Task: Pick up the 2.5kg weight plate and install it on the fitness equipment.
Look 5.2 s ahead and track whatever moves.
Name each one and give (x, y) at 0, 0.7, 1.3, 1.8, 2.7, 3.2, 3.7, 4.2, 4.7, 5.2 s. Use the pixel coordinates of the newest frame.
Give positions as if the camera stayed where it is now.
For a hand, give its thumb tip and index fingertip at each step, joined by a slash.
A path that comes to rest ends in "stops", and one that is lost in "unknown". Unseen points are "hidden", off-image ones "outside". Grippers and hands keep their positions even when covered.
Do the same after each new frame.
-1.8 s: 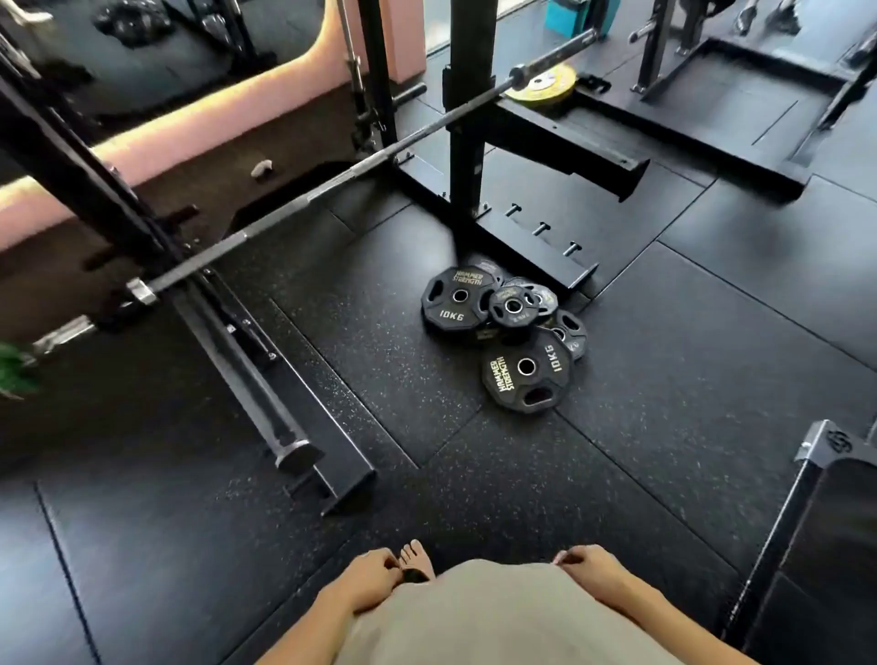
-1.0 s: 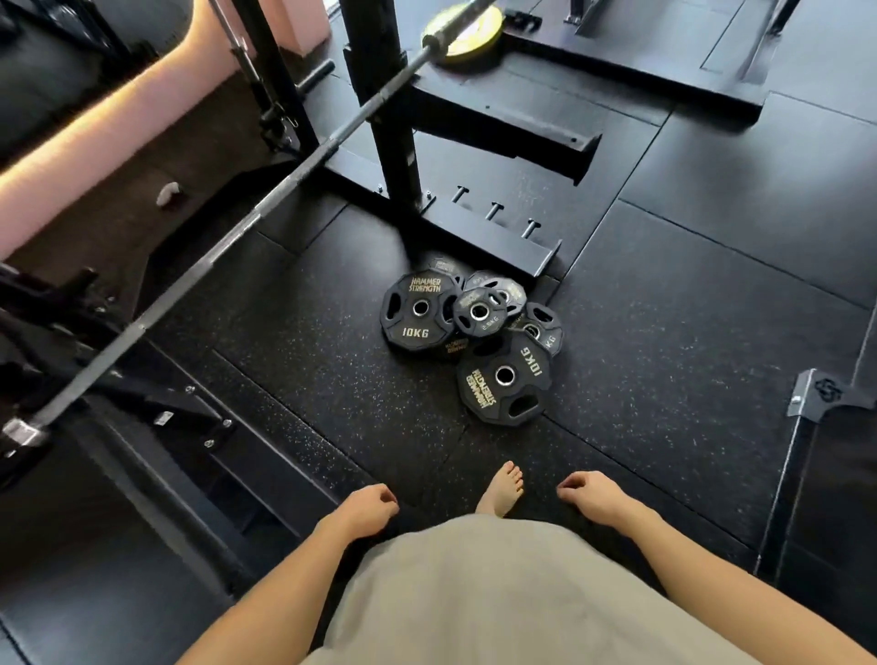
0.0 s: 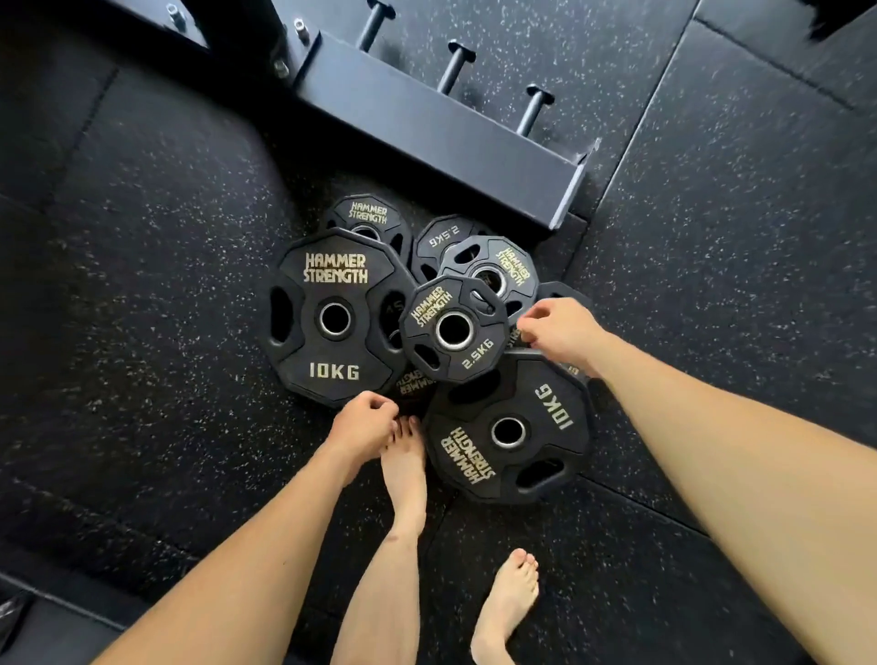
small black 2.5kg weight plate: (455, 329) (454, 331) (434, 361) hidden hidden hidden hidden hidden hidden hidden
left hand: (390, 406)/(395, 409) (421, 359)/(402, 349) (353, 408)/(338, 370) unknown
right hand: (522, 323)/(519, 333) (490, 309)/(498, 305) (522, 333)/(532, 343) unknown

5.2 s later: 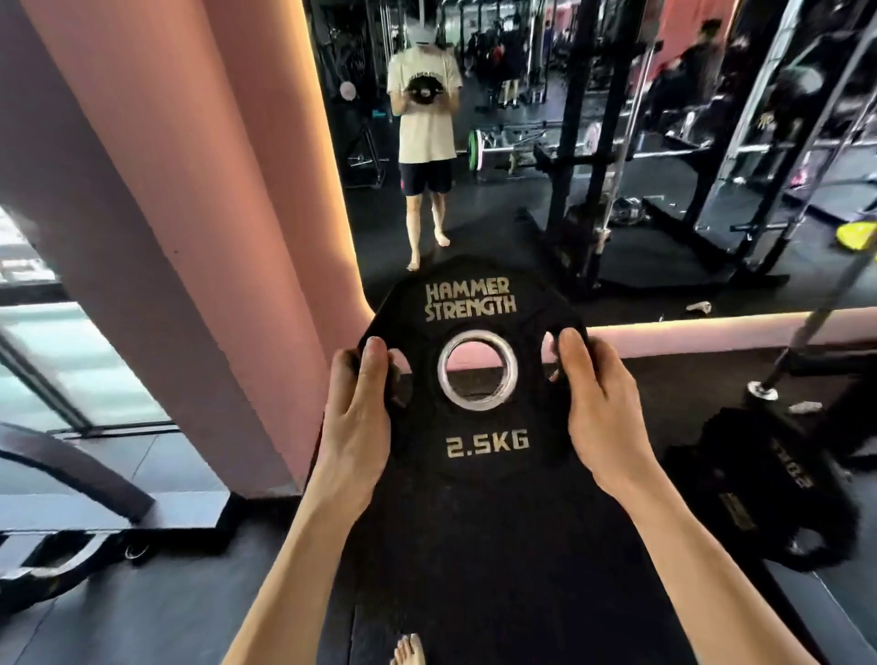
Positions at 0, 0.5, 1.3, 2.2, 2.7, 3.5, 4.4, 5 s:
small black 2.5kg weight plate: (477, 370) (518, 213) outside outside outside outside outside hidden
left hand: (375, 339)/(392, 373) (468, 178)/(476, 197) outside outside outside outside outside outside
right hand: (571, 331)/(545, 356) (593, 193)/(577, 216) outside outside outside outside outside outside

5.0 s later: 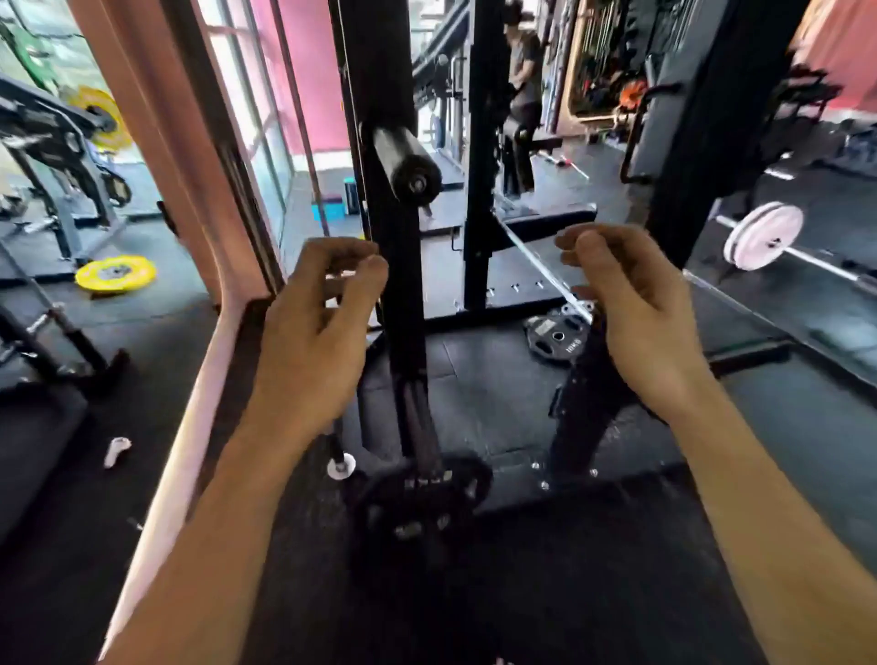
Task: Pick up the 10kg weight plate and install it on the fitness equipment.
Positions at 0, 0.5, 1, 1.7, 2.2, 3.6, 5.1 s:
left hand: (373, 256)/(384, 251) (597, 643)/(589, 630) outside outside outside (787, 286)/(783, 294) (603, 329)/(596, 331)
right hand: (581, 239)/(563, 239) outside outside outside outside (841, 277)/(842, 282) (647, 339)/(658, 345)

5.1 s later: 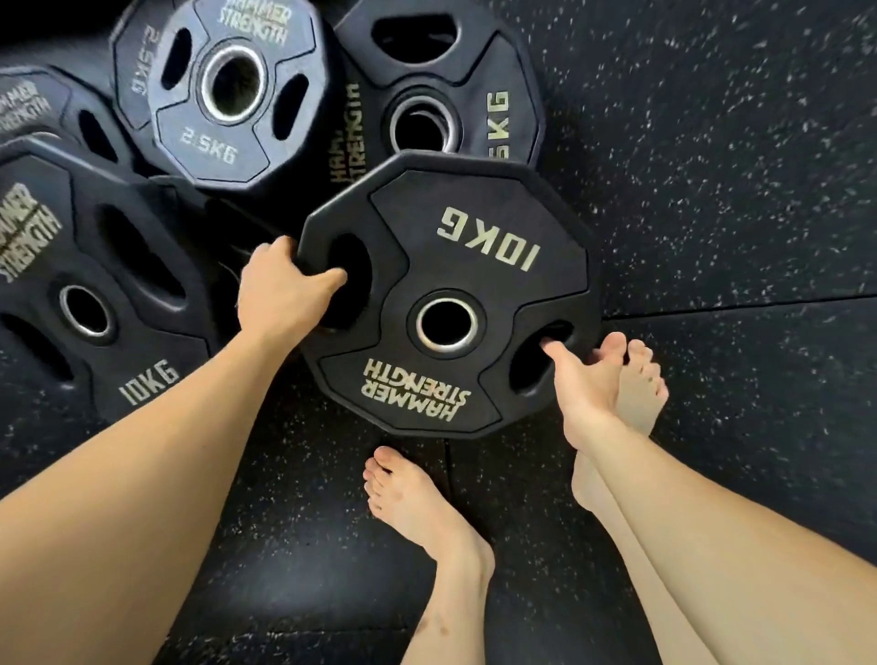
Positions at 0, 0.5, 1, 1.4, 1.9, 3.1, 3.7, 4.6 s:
large black 10kg weight plate: (445, 324) (463, 357) hidden hidden hidden hidden hidden hidden
left hand: (339, 270)/(312, 259) (320, 342)/(321, 306) unknown
right hand: (549, 335)/(592, 344) (591, 344)/(606, 351) unknown

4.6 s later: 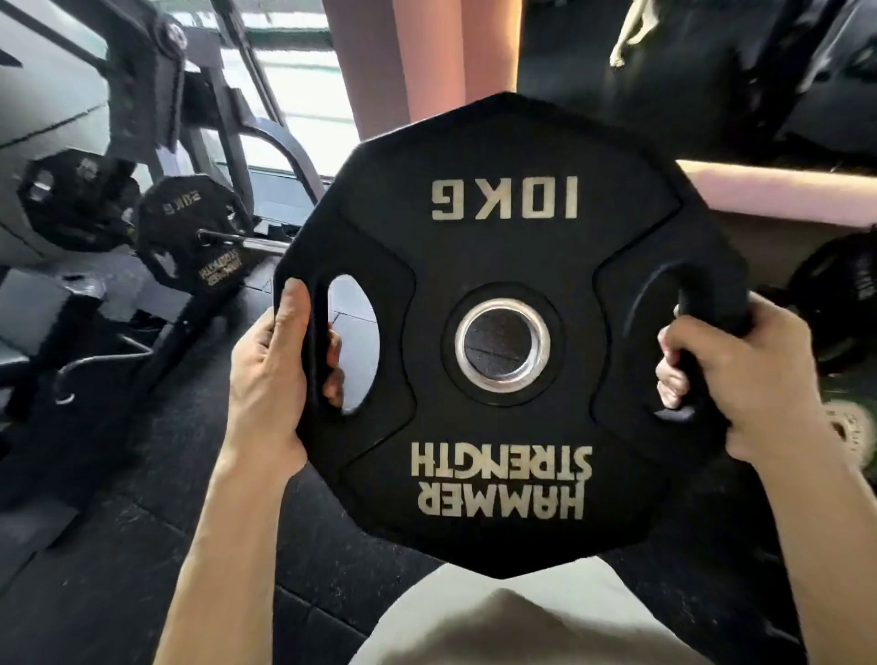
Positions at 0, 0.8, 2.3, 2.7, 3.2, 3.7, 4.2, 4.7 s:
large black 10kg weight plate: (502, 346) outside outside (787, 43) (793, 105) (844, 106) (869, 125) outside
left hand: (301, 261)/(330, 318) outside/(436, 9) outside (827, 14)/(812, 42) (826, 64)/(818, 86) outside outside outside
right hand: (661, 333)/(688, 325) (599, 53)/(603, 42) outside (867, 102)/(857, 100) (863, 150)/(851, 150) outside outside outside

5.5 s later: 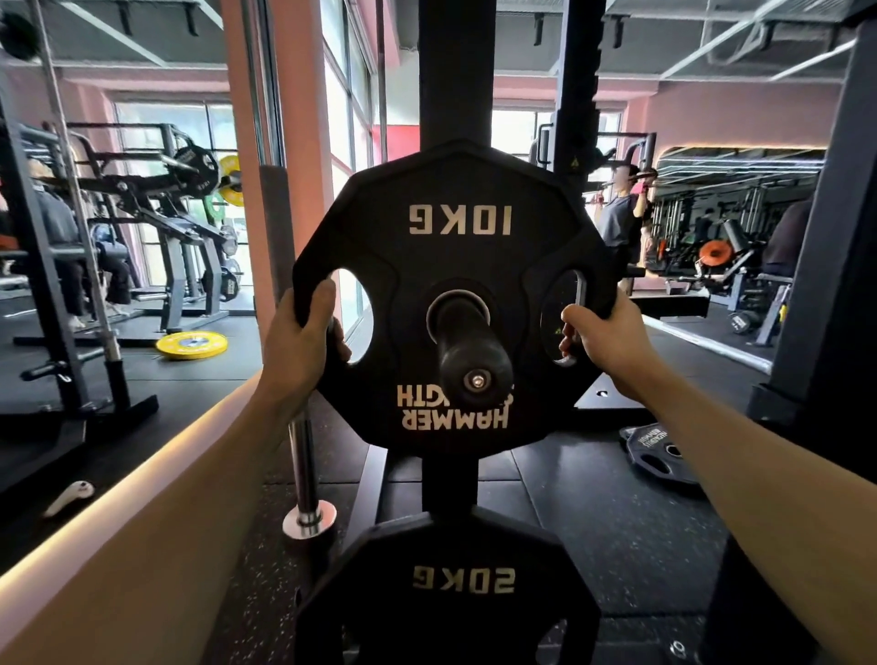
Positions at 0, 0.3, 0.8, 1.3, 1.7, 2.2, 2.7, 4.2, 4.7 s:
large black 10kg weight plate: (458, 315) (459, 316) outside outside hidden hidden hidden hidden hidden
left hand: (327, 281)/(331, 308) (332, 299)/(310, 289) (343, 431)/(335, 419) unknown
right hand: (568, 313)/(575, 309) (568, 322)/(591, 289) (691, 385)/(667, 377) unknown

